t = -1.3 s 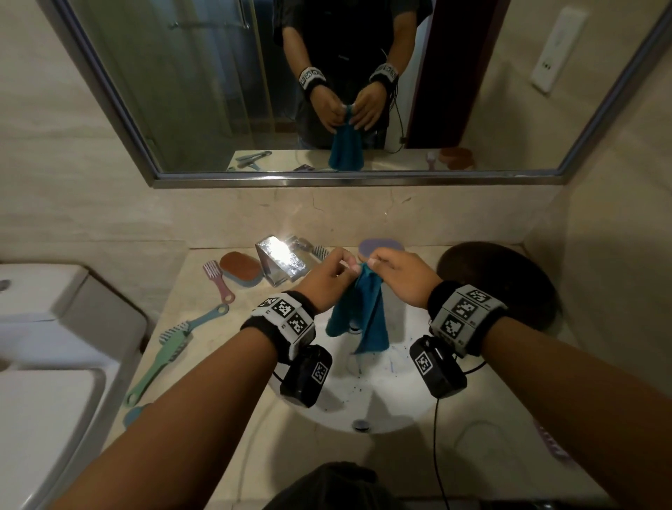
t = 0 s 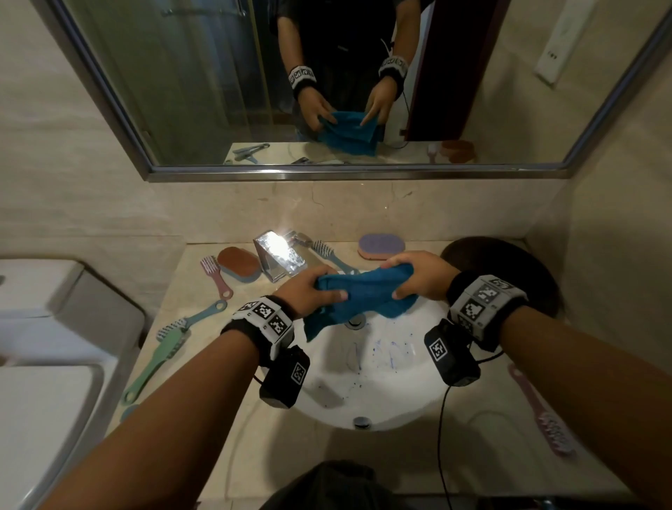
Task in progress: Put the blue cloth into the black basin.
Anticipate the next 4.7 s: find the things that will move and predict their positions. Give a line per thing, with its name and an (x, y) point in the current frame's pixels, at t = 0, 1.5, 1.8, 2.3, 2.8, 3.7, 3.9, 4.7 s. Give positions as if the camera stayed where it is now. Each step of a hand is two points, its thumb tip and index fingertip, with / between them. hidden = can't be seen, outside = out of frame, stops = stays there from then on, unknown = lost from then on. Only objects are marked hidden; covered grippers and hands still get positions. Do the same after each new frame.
blue cloth: (362, 294) (374, 300) (367, 303) (364, 295) (364, 308) (366, 335) (345, 340) (311, 345)
left hand: (343, 291)/(341, 287) (360, 282)/(359, 287) (352, 296)/(357, 278) (343, 286)/(345, 289) (345, 284)/(338, 284) (355, 346)/(356, 309) (339, 345)/(339, 325) (260, 363)/(253, 330)
right hand: (393, 297)/(382, 273) (381, 269)/(373, 268) (375, 274)/(381, 263) (378, 288)/(367, 271) (372, 287)/(384, 287) (367, 314)/(364, 298) (349, 352)/(342, 324) (317, 341)/(312, 333)

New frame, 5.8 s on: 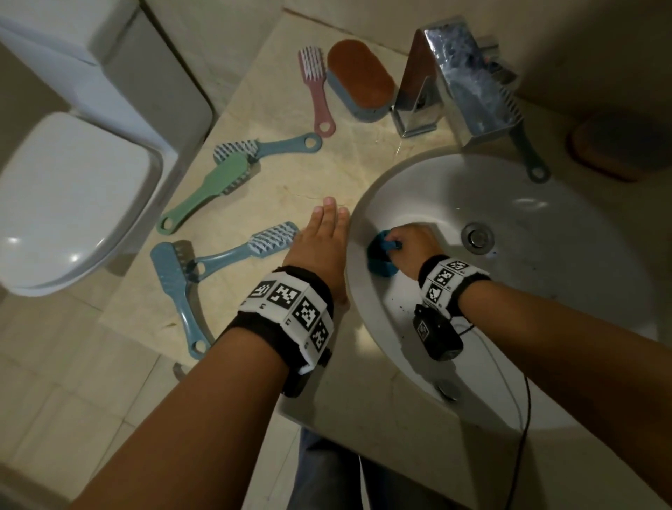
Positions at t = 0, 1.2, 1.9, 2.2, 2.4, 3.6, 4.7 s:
blue cloth: (381, 254) (407, 316) (400, 290) (419, 320) (422, 276) (417, 299) (447, 265)
left hand: (344, 302)/(340, 204) (349, 302)/(340, 200) (349, 300)/(341, 197) (353, 300)/(342, 198) (353, 301)/(341, 199) (389, 304)/(388, 210) (413, 281)/(436, 223)
right hand: (395, 248)/(387, 243) (419, 316)/(401, 307) (410, 296)/(397, 285) (432, 319)/(415, 314) (434, 281)/(419, 271) (429, 303)/(412, 293) (445, 254)/(450, 249)

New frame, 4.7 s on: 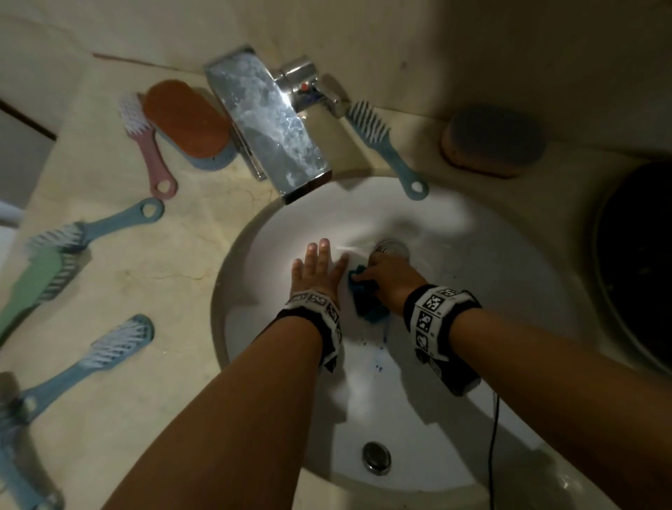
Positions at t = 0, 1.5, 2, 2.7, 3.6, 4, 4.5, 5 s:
blue cloth: (366, 294) (413, 247) (425, 253) (393, 259) (366, 318) (368, 340) (372, 371) (361, 300)
right hand: (360, 284)/(367, 275) (417, 260)/(410, 234) (430, 264)/(428, 253) (406, 262)/(391, 235) (374, 313)/(358, 305) (368, 336)/(350, 327) (377, 360)/(358, 355) (368, 297)/(355, 280)

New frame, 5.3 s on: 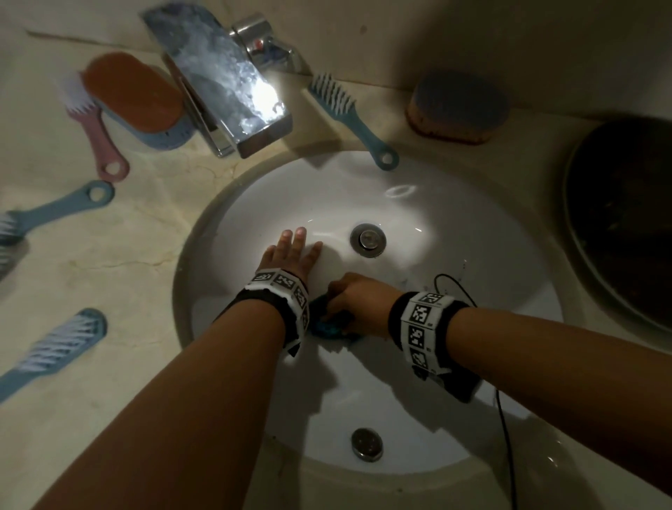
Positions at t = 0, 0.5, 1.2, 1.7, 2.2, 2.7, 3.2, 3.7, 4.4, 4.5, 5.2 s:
blue cloth: (330, 320) (360, 343) (361, 283) (367, 288) (369, 286) (349, 306) (359, 271) (399, 234) (333, 212) (321, 213) (363, 300)
left hand: (306, 315)/(319, 239) (308, 326)/(326, 243) (311, 323)/(328, 242) (313, 321)/(328, 241) (312, 323)/(328, 241) (313, 328)/(328, 242) (312, 323)/(327, 241) (312, 325)/(328, 241) (308, 304)/(318, 239) (299, 290)/(304, 235) (339, 298)/(338, 228)
right hand: (336, 322)/(322, 310) (363, 339)/(353, 336) (370, 287)/(353, 273) (378, 293)/(360, 284) (382, 291)/(374, 287) (354, 319)/(345, 315) (371, 270)/(353, 267) (406, 242)/(393, 227) (345, 217)/(332, 204) (321, 218)/(315, 215) (358, 292)/(353, 289)

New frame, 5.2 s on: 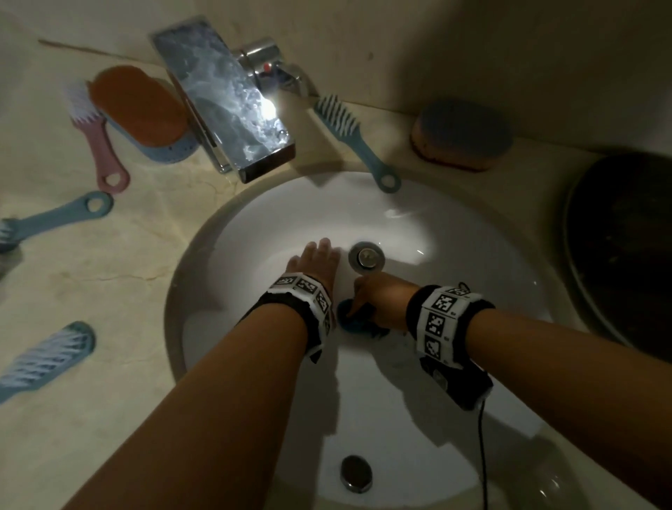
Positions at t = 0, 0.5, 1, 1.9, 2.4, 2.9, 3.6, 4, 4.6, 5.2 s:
blue cloth: (358, 319) (394, 274) (391, 281) (404, 274) (411, 295) (437, 278) (420, 314) (431, 329) (459, 339) (470, 345)
left hand: (334, 316)/(336, 245) (334, 299)/(341, 243) (335, 310)/(343, 244) (336, 303)/(343, 245) (333, 318)/(343, 244) (338, 306)/(344, 245) (404, 316)/(409, 280) (419, 327)/(441, 299) (444, 329)/(461, 311) (456, 348)/(478, 316)
right hand: (353, 311)/(348, 307) (394, 288)/(396, 262) (398, 300)/(382, 276) (408, 285)/(405, 264) (417, 288)/(413, 284) (444, 279)/(447, 271) (498, 332)/(484, 297) (561, 367)/(553, 322) (610, 424)/(629, 384) (584, 398)/(623, 363)

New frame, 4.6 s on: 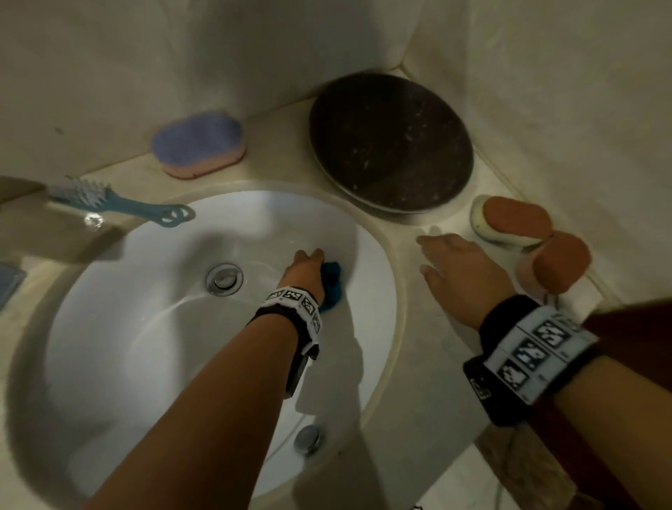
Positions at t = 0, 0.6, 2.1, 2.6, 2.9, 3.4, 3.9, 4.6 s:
blue cloth: (331, 284) (339, 282) (332, 315) (294, 252) (322, 283) (323, 260) (361, 307) (346, 344)
left hand: (316, 286)/(320, 264) (331, 292)/(332, 258) (324, 323)/(336, 310) (296, 267)/(291, 234) (316, 288)/(328, 273) (323, 256)/(321, 231) (367, 310)/(376, 281) (354, 332)/(363, 322)
right hand: (421, 267)/(419, 235) (406, 263)/(411, 224) (405, 263)/(410, 225) (407, 263)/(412, 226) (406, 262)/(411, 224) (405, 269)/(409, 227) stops

